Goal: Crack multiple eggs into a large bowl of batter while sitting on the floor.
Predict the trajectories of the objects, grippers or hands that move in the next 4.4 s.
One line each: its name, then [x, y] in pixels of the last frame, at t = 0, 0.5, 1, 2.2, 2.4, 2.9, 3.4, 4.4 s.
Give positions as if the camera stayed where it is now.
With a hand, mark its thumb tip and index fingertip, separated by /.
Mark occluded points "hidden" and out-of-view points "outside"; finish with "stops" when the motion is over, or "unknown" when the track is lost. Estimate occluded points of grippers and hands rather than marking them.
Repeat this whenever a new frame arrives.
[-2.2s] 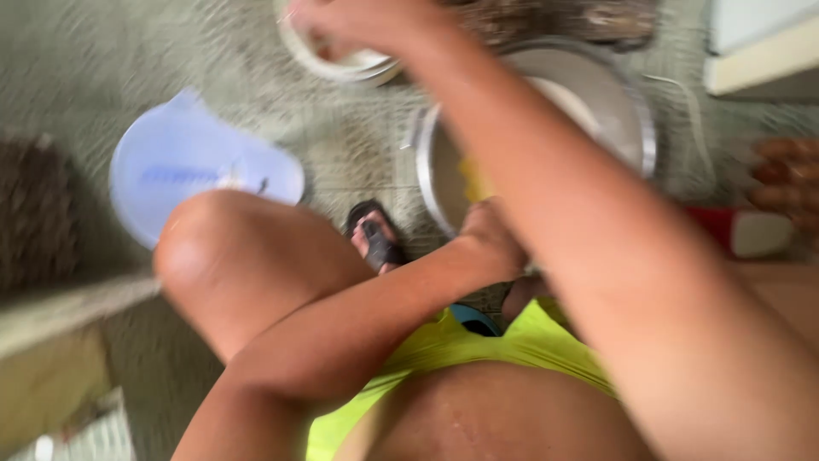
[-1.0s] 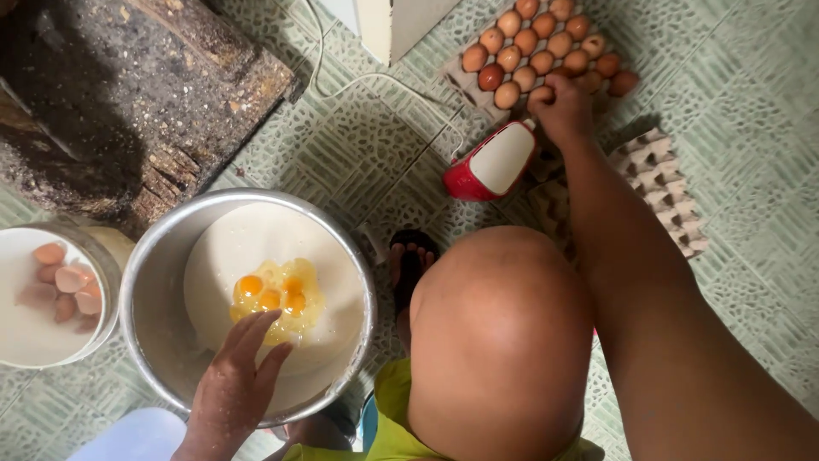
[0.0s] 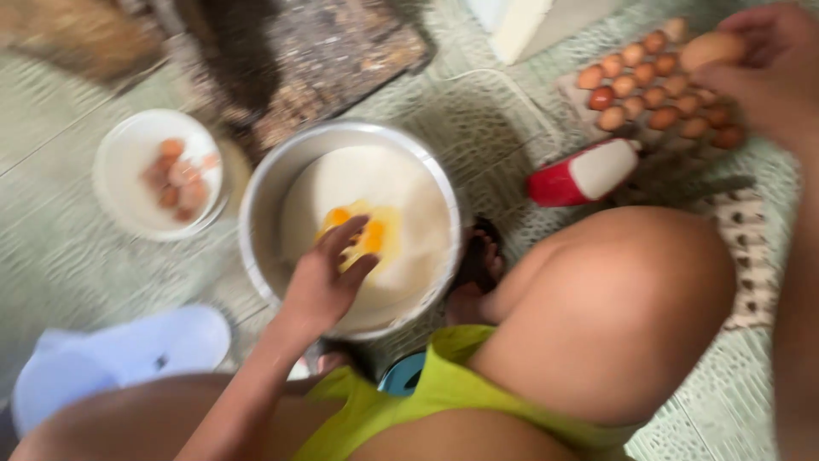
brown egg: [712, 53] [345, 241] [336, 236] [348, 211] [352, 212] [328, 239] [328, 251] hidden
left hand: [373, 256]/[366, 220] [330, 267]/[334, 228] [338, 251]/[335, 221] [306, 248]/[321, 225] [303, 259]/[320, 242] [287, 266]/[316, 257] [321, 309]/[297, 221] [379, 296]/[361, 279]
right hand: [690, 75]/[721, 30] [348, 267]/[318, 227] [340, 259]/[314, 232] [345, 227]/[322, 220] [370, 217]/[335, 223] [367, 227]/[328, 243] [342, 208]/[331, 233] [94, 248]/[50, 234]

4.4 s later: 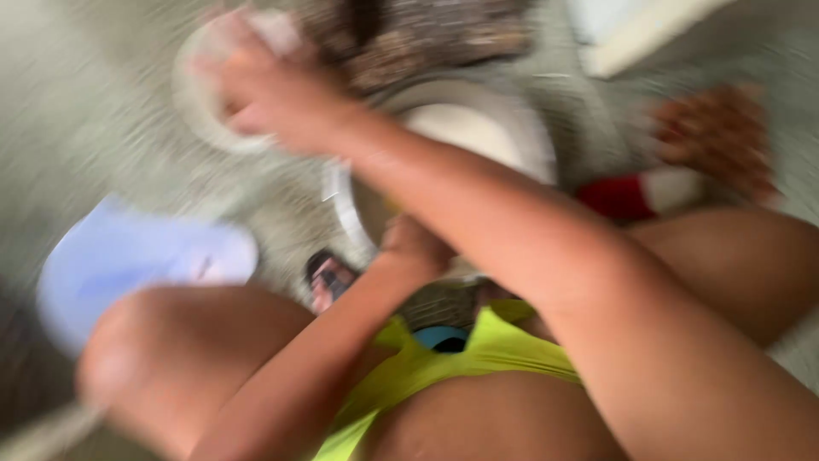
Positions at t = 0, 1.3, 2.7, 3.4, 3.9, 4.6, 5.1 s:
brown egg: hidden [706, 163] [790, 116] [475, 163] [450, 162] [459, 164] [456, 166]
left hand: [457, 246]/[436, 228] [451, 231]/[451, 204] [485, 210]/[482, 177] [475, 198]/[467, 147] [457, 179]/[440, 146] [457, 169]/[453, 152] [438, 170]/[442, 151]
right hand: [230, 115]/[198, 85] [708, 160]/[739, 150] [783, 126]/outside [490, 210]/[476, 127] [453, 192]/[431, 152] [472, 184]/[441, 148] [496, 179]/[458, 165]

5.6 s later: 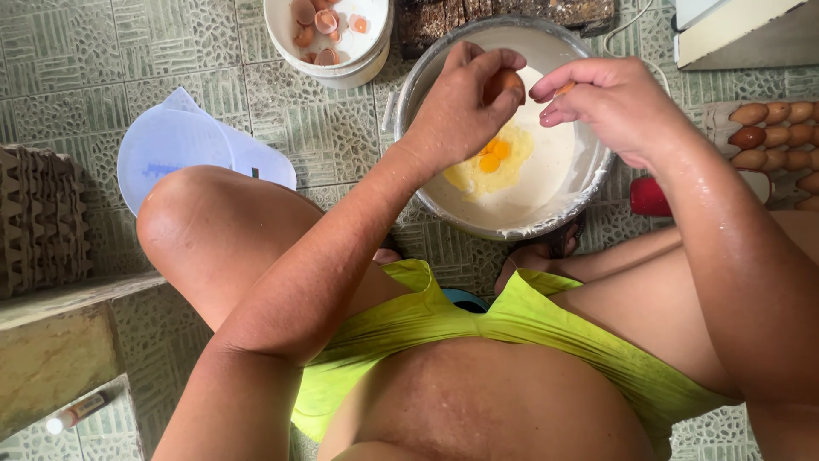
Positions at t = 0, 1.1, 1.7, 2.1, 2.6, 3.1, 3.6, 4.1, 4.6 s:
brown egg: [509, 86] [536, 96] [530, 105] [531, 95] [534, 72] [469, 19] hidden hidden hidden
brown egg: hidden hidden hidden hidden hidden hidden hidden outside [808, 208]
left hand: [511, 94]/[521, 62] [538, 103]/[557, 78] [536, 138]/[543, 77] [519, 72]/[501, 50] [480, 230]/[468, 215] [468, 252]/[478, 198] [494, 212]/[486, 191] [487, 194]/[500, 163] [496, 175]/[508, 147]
right hand: [558, 99]/[535, 93] [543, 93]/[541, 91] [535, 113]/[534, 90] [513, 123]/[511, 92] [541, 96]/[514, 71] [482, 35]/[452, 12] outside outside [792, 208]/outside

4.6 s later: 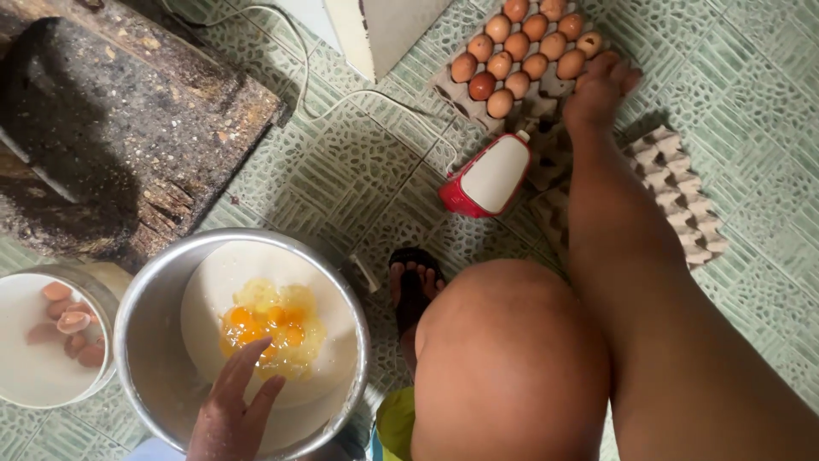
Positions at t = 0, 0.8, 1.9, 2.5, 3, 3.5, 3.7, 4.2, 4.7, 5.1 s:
brown egg: [587, 81] [277, 297] [163, 413] [174, 394] [149, 428] [132, 456] [173, 452] hidden hidden hidden
left hand: [277, 382]/[267, 343] outside/[220, 396] [167, 428]/[155, 387] [160, 426]/[169, 390] outside/[136, 439] outside outside [237, 428]/[238, 395] [262, 417]/[246, 380] [267, 397]/[256, 364]
right hand: [577, 90]/[601, 64] [309, 319]/[243, 285] outside/[109, 446] [186, 422]/[143, 414] [167, 405]/[134, 442] outside [141, 417]/[133, 423] outside [97, 350]/[25, 329] [537, 85]/[536, 66]

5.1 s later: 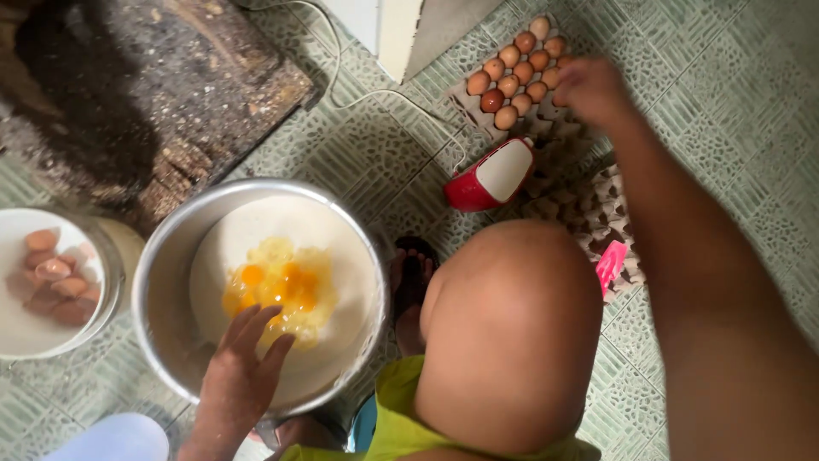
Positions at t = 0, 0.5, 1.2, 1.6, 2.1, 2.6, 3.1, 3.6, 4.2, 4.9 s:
light brown egg: [505, 117] [508, 117] [463, 94] [191, 353] [189, 350] [204, 340] [203, 338] [196, 358] [204, 365] [286, 299]
left hand: [288, 340]/[279, 308] [299, 328]/[291, 299] [302, 331]/[289, 291] [200, 371]/[187, 315] [204, 353]/[190, 314] [202, 350]/[196, 320] [180, 360]/[191, 342] [181, 381]/[194, 369] [214, 355]/[116, 317] [217, 353]/[204, 326]
right hand: [551, 93]/[551, 78] [499, 120]/[514, 97] [478, 124]/[460, 80] [215, 388]/[161, 344] [204, 359]/[162, 340] [233, 332]/[198, 321] [281, 290]/[235, 315] [237, 319]/[225, 331] [183, 377]/[159, 345] [285, 306]/[278, 293]

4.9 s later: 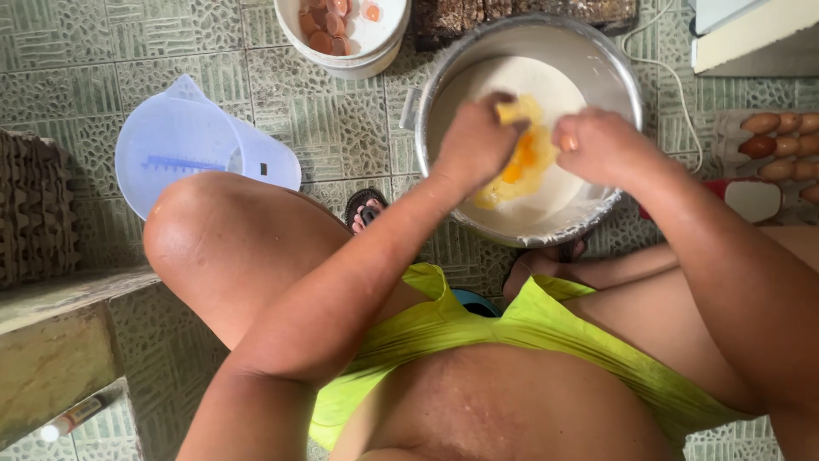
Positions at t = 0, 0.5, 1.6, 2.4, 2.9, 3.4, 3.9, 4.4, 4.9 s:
dark reddish-brown egg: [758, 146] [758, 146] [771, 142] outside [634, 95] [551, 102] [562, 102] [562, 110] [569, 114]
left hand: [535, 127]/[521, 104] [517, 203]/[514, 174] [531, 178]/[530, 153] [591, 146]/[585, 121] [619, 103]/[611, 79] [554, 112]/[560, 104] [535, 98]/[545, 107] [503, 118]/[543, 121] [518, 119]/[566, 110]
right hand: [563, 145]/[556, 134] outside [742, 145]/[768, 144] outside [643, 100]/[615, 71] [566, 120]/[541, 85] [600, 105]/[564, 89] [606, 109]/[567, 107] [632, 108]/[580, 103]

